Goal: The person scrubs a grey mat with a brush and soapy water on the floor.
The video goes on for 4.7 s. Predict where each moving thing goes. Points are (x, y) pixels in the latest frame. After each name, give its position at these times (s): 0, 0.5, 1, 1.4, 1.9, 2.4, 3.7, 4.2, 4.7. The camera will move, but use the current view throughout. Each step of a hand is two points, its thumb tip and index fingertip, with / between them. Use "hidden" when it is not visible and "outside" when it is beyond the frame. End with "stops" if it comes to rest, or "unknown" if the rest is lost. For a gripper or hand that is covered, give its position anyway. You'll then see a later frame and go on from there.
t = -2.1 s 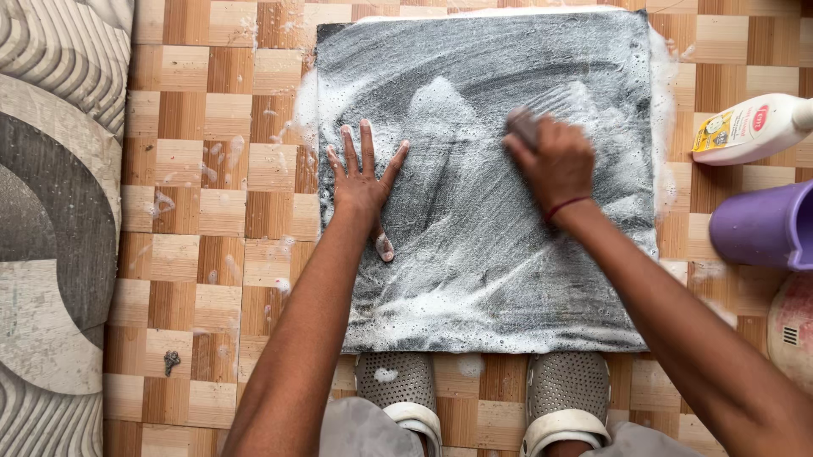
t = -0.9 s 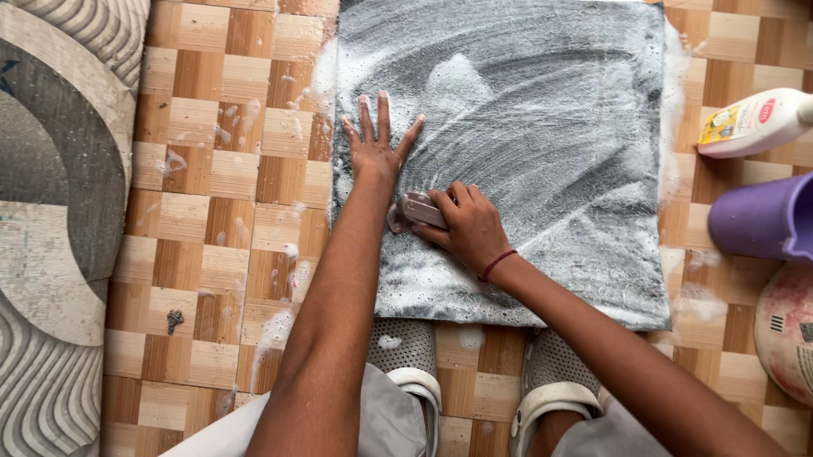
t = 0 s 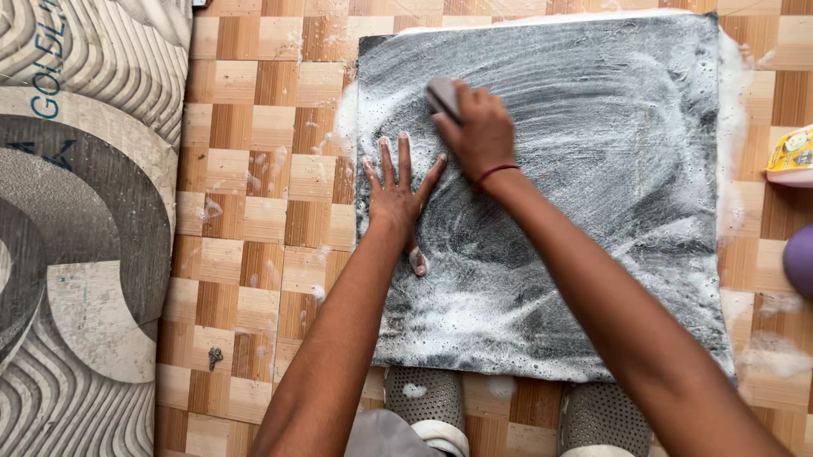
grey mat: (540, 194) (540, 194) (540, 194) (540, 194) (540, 194) (540, 194) hidden (496, 194) (499, 212)
brown scrub brush: (446, 102) (716, 29) (346, 35) (413, 41) (590, 38) (526, 186) hidden hidden (658, 133)
left hand: (407, 254)/(441, 157) (414, 261)/(440, 148) (416, 253)/(436, 164) (412, 259)/(443, 152) (410, 238)/(447, 141) (445, 261)/(457, 176) unknown
right hand: (436, 118)/(456, 90) (696, 54)/(735, 27) (344, 59)/(348, 20) (404, 57)/(418, 30) (570, 50)/(605, 21) (520, 201)/(533, 155) unknown

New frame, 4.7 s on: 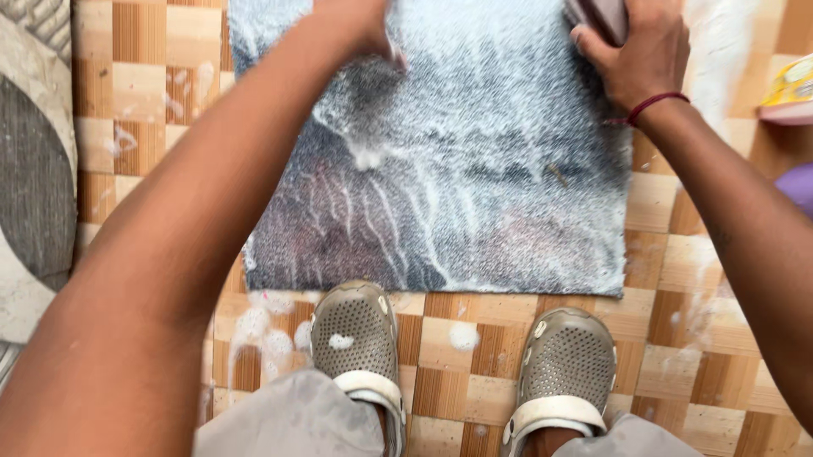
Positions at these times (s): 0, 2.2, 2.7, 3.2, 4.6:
grey mat: (438, 108) (406, 166) stops
brown scrub brush: (600, 18) hidden (427, 183) hidden (616, 177)

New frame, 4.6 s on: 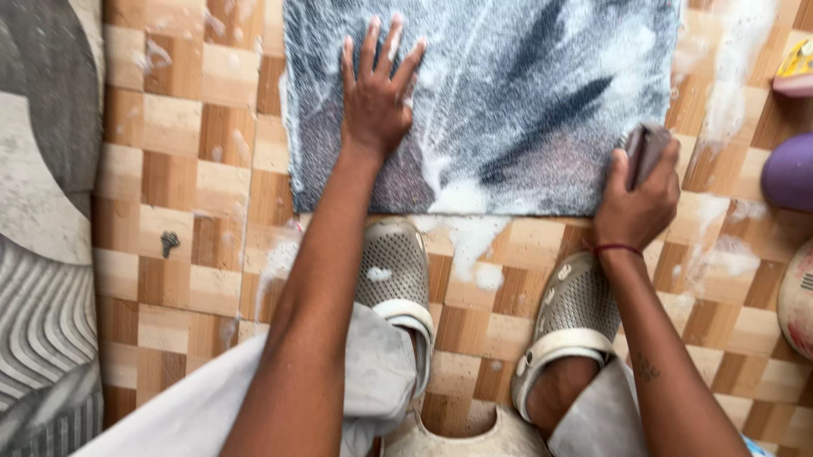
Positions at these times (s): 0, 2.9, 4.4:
brown scrub brush: (645, 155) hidden outside
left hand: (395, 87)/(422, 43) (382, 91)/(372, 58) (382, 90)/(375, 62)
right hand: (617, 154)/(668, 136) (495, 41)/(509, 41) (465, 24)/outside

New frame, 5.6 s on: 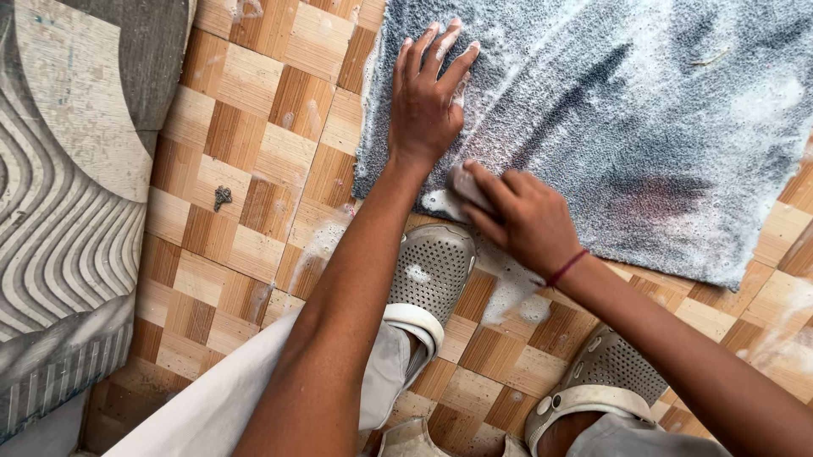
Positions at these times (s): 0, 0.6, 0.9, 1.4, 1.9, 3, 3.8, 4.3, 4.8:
brown scrub brush: (473, 189) (775, 114) (730, 119) (702, 116) (626, 112) outside (728, 167) (776, 231) (498, 204)
left hand: (435, 91)/(472, 49) (442, 89)/(473, 50) (443, 82)/(470, 48) (446, 82)/(471, 48) (444, 77)/(471, 45) (454, 73)/(478, 42) (449, 94)/(480, 56) (438, 91)/(473, 51) (447, 87)/(480, 53)
right hand: (468, 209)/(471, 165) (743, 134)/(802, 100) (704, 145)/(762, 109) (668, 121)/(736, 93) (611, 123)/(651, 86) (784, 12)/outside (683, 161)/(752, 147) (737, 221)/(804, 212) (490, 211)/(539, 182)

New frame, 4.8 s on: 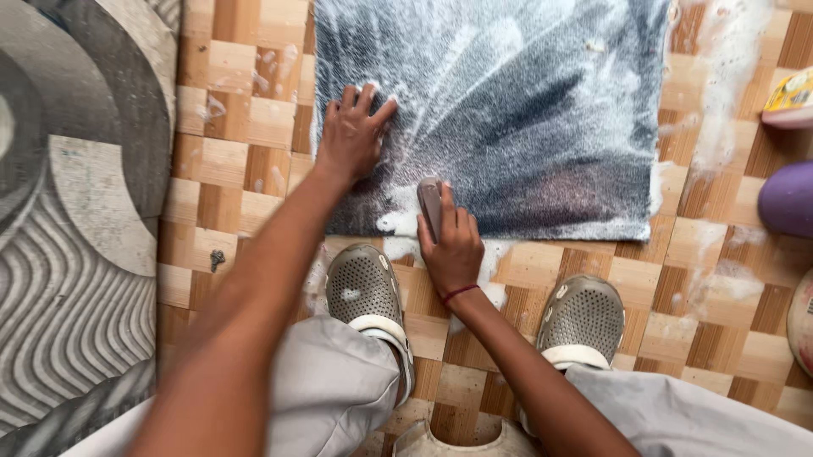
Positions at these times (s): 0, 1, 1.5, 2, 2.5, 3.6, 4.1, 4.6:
brown scrub brush: (432, 208) (361, 158) (351, 198) outside (498, 141) (568, 98) (445, 200) (417, 213)
left hand: (372, 128)/(390, 99) (315, 181)/(330, 116) (314, 142)/(318, 136) (321, 119)/(360, 81) (328, 115)/(397, 98) (328, 122)/(380, 87) (332, 116)/(376, 92) (331, 109)/(375, 94)
right hand: (429, 216)/(457, 182) (371, 171)/(366, 132) (364, 209)/(354, 177) (571, 24)/(592, 13) (501, 159)/(511, 133) (544, 113)/(583, 80) (452, 214)/(458, 191) (409, 224)/(428, 202)

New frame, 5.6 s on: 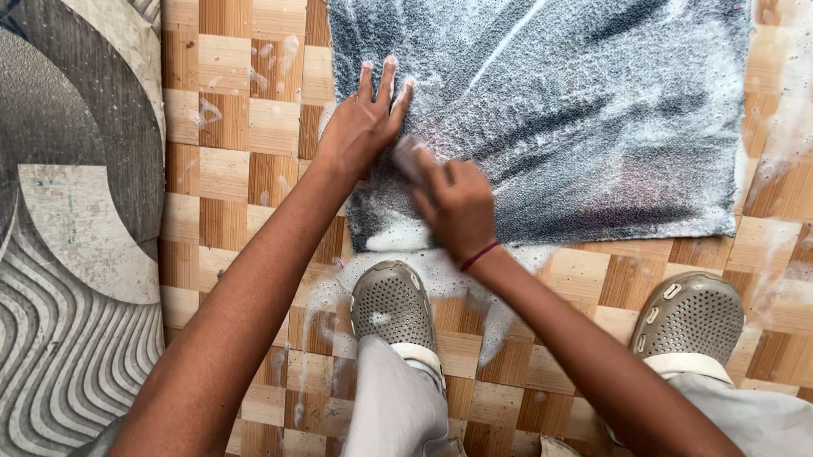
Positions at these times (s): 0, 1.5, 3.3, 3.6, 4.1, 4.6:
brown scrub brush: (414, 164) (609, 71) outside (433, 156) (456, 24) outside
left hand: (358, 110)/(411, 82) (358, 120)/(411, 83) (351, 129)/(368, 71) (348, 112)/(360, 67) (347, 114)/(364, 64) (352, 116)/(398, 67)
right hand: (417, 189)/(427, 151) (584, 95)/(613, 64) outside (420, 171)/(450, 143) (455, 51)/(480, 6) outside

